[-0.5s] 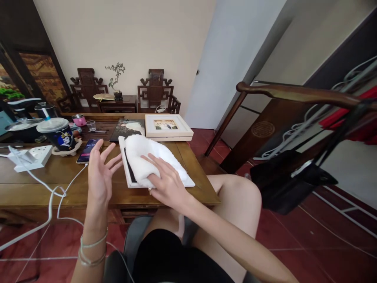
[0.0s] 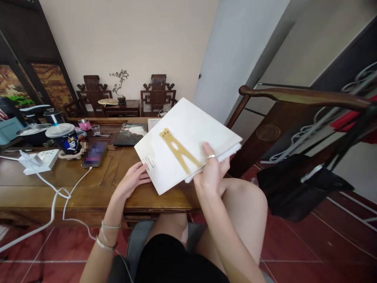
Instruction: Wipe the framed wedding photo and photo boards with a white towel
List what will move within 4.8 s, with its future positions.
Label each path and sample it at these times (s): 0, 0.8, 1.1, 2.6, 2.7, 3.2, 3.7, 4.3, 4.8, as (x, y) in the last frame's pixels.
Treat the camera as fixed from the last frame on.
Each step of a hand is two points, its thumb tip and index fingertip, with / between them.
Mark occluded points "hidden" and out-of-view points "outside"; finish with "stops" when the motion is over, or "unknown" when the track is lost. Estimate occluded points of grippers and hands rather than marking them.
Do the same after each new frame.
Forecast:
white towel: (227, 154) (193, 169) (190, 173) (182, 167) (183, 162) (177, 153) (190, 187) (177, 153) (190, 185)
white wedding photo board with gold stand: (186, 145) (160, 172) (161, 174) (157, 171) stops
left hand: (148, 164)/(148, 163) (130, 159)/(129, 165) (134, 162)/(134, 165) (138, 171)/(138, 163) (137, 170)/(138, 164) stops
right hand: (204, 143)/(214, 137) (202, 189)/(197, 194) (198, 192)/(184, 193) (191, 183)/(176, 183) (190, 175)/(176, 175) (178, 164)/(166, 162) (206, 208)/(187, 211) (179, 165)/(167, 163) (206, 204)/(187, 209)

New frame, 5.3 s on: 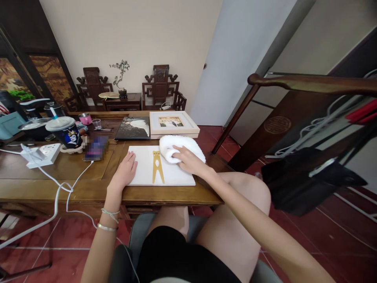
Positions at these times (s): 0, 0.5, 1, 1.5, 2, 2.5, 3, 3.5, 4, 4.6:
white towel: (181, 148) (189, 174) (179, 147) (191, 178) (173, 148) (180, 182) (167, 149) (171, 181) (161, 148) (164, 175)
right hand: (183, 162)/(170, 160) (204, 194)/(185, 197) (181, 158)/(169, 157) (206, 199)/(187, 201) (170, 158)/(158, 155) (187, 205)/(170, 205) (163, 160)/(153, 157) (171, 203)/(155, 201) (155, 158)/(146, 156) (167, 195)/(151, 194)

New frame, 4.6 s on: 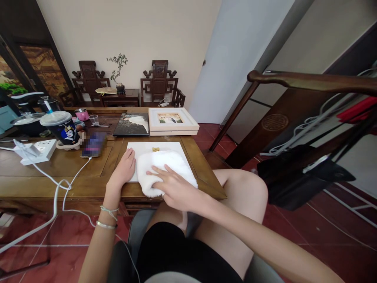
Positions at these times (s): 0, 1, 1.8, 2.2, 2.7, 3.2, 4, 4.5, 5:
white towel: (164, 171) (169, 172) (158, 141) (188, 159) (184, 152) (186, 159) (179, 144) (191, 174) (179, 142)
right hand: (167, 191)/(151, 190) (180, 189)/(164, 193) (157, 146)/(148, 146) (192, 174)/(179, 174) (187, 165)/(173, 164) (192, 176)/(178, 176) (173, 155)/(169, 156) (200, 195)/(188, 200) (174, 152)/(169, 153)

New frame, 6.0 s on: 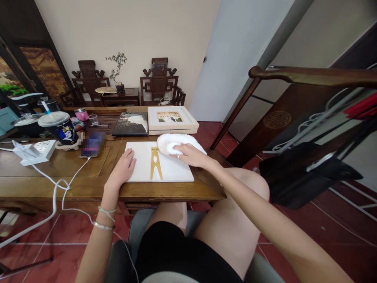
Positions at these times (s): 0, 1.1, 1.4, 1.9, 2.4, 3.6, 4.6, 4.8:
white towel: (179, 145) (184, 155) (178, 142) (190, 173) (175, 144) (165, 159) (161, 160) (161, 169)
right hand: (177, 155)/(173, 158) (182, 167)/(174, 169) (173, 151)/(167, 152) (194, 195)/(184, 198) (164, 149)/(164, 153) (158, 176)/(148, 172) (154, 176)/(145, 173) (158, 191)/(145, 189)

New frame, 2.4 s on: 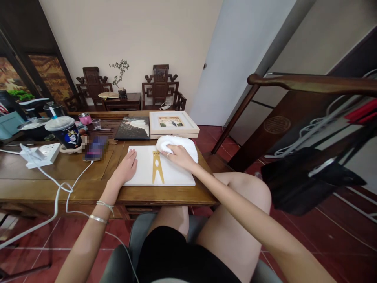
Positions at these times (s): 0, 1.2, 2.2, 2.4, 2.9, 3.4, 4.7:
white towel: (177, 148) (167, 163) (163, 164) (164, 173) (161, 149) (158, 172) (183, 154)
left hand: (137, 160)/(138, 153) (136, 159)/(139, 152) (136, 160)/(139, 153) (136, 160)/(139, 153) (137, 157)/(139, 151) (135, 152)/(139, 150) (139, 162)/(140, 154)
right hand: (166, 153)/(166, 157) (161, 180)/(150, 175) (157, 180)/(147, 176) (161, 194)/(148, 192) (151, 159)/(145, 157) (160, 190)/(151, 193) (181, 164)/(178, 167)

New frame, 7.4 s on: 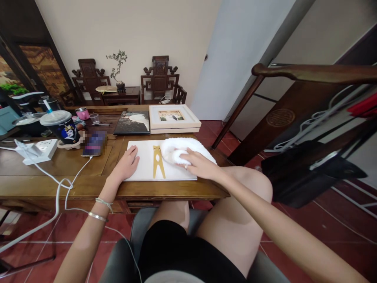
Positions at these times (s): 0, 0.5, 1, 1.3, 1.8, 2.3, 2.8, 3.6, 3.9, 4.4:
white towel: (186, 153) (185, 153) (185, 154) (177, 142) (178, 168) (169, 147) (172, 168) (169, 163) (168, 161) (162, 157)
right hand: (184, 164)/(178, 167) (182, 167)/(175, 168) (183, 166)/(176, 168) (166, 149)/(161, 149) (179, 187)/(167, 188) (161, 158)/(154, 157) (173, 187)/(160, 186) (168, 183)/(154, 183) (167, 178)/(154, 177) (157, 174)/(147, 171)

